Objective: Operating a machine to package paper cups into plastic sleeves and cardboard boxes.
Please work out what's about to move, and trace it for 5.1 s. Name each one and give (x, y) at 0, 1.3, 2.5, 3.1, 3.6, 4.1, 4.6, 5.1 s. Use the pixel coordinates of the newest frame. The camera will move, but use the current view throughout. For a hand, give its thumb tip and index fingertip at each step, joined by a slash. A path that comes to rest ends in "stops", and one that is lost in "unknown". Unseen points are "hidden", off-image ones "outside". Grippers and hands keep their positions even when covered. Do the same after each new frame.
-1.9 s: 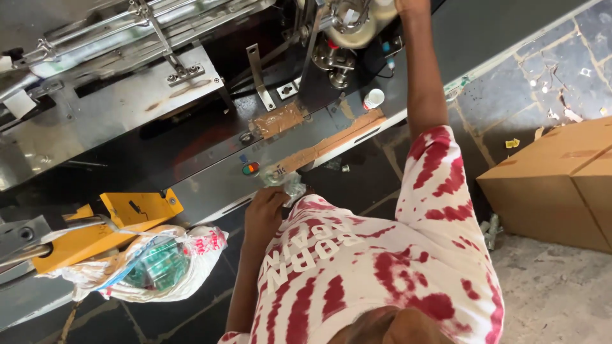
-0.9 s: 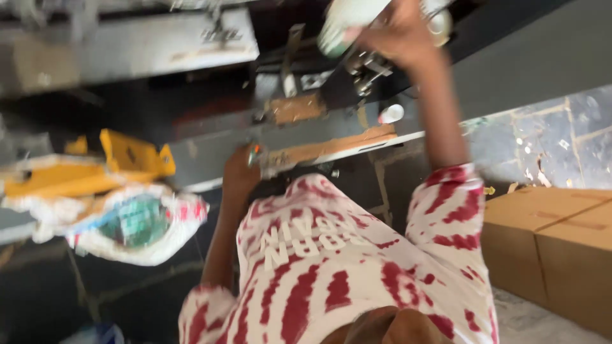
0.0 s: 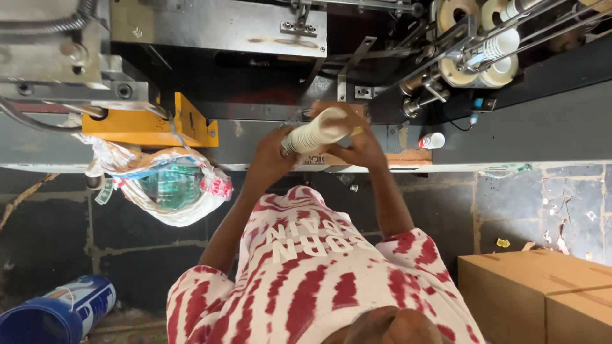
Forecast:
stack of white paper cups: (315, 134) (324, 168) (284, 195) (272, 181) (270, 159) (296, 178) (304, 169) (315, 183)
clear plastic sleeve with green print: (290, 148) (327, 166) (292, 191) (275, 180) (273, 159) (298, 177) (307, 166) (317, 179)
left hand: (297, 152)/(293, 124) (327, 171)/(326, 162) (320, 187)/(320, 164) (317, 165)/(317, 156) (303, 155)/(311, 147) (295, 181)/(306, 173) (312, 164)/(317, 161) (316, 159)/(316, 152)
right hand: (316, 152)/(317, 118) (351, 177)/(342, 166) (327, 179)/(330, 172) (313, 160)/(313, 155) (318, 148)/(313, 150) (310, 178)/(320, 175) (316, 165)/(319, 159) (328, 175)/(323, 158)

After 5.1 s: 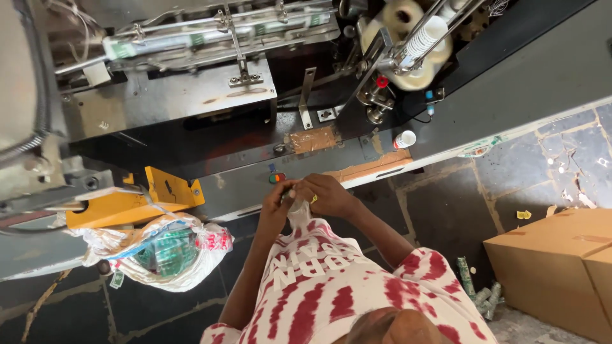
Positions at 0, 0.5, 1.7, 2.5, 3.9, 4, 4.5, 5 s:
stack of white paper cups: (299, 213) (304, 213) (323, 185) hidden (463, 292) stops
clear plastic sleeve with green print: (298, 209) (304, 209) (317, 179) hidden (463, 292) stops
clear plastic sleeve with green print: hidden hidden hidden hidden (153, 256) (149, 254) (130, 299) (227, 224)
left hand: (292, 191)/(291, 184) (304, 193)/(305, 181) (340, 194)/(336, 192) (182, 248)/(181, 247) (139, 268)/(134, 266) (137, 263)/(130, 265) (88, 274)/(81, 280) (205, 251)/(200, 252)
right hand: (308, 202)/(298, 188) (313, 195)/(308, 191) (355, 197)/(357, 193) (286, 221)/(294, 213) (168, 239)/(157, 238) (164, 249)/(151, 235) (173, 254)/(174, 247) (252, 186)/(252, 190)

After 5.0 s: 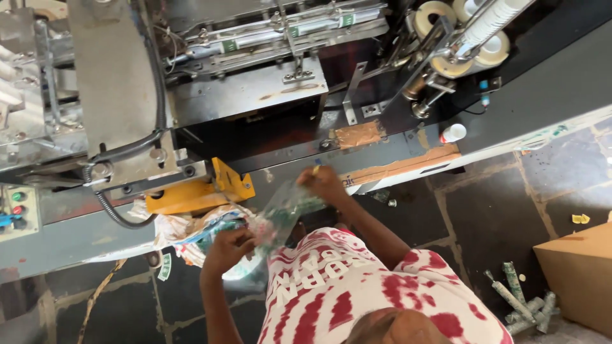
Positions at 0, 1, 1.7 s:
clear plastic sleeve with green print: (277, 216) (352, 178) (365, 197)
left hand: (256, 242)/(252, 243) (342, 175)/(340, 174) (361, 212)/(367, 209)
right hand: (301, 180)/(300, 184) (354, 183)/(362, 183) (373, 208)/(372, 207)

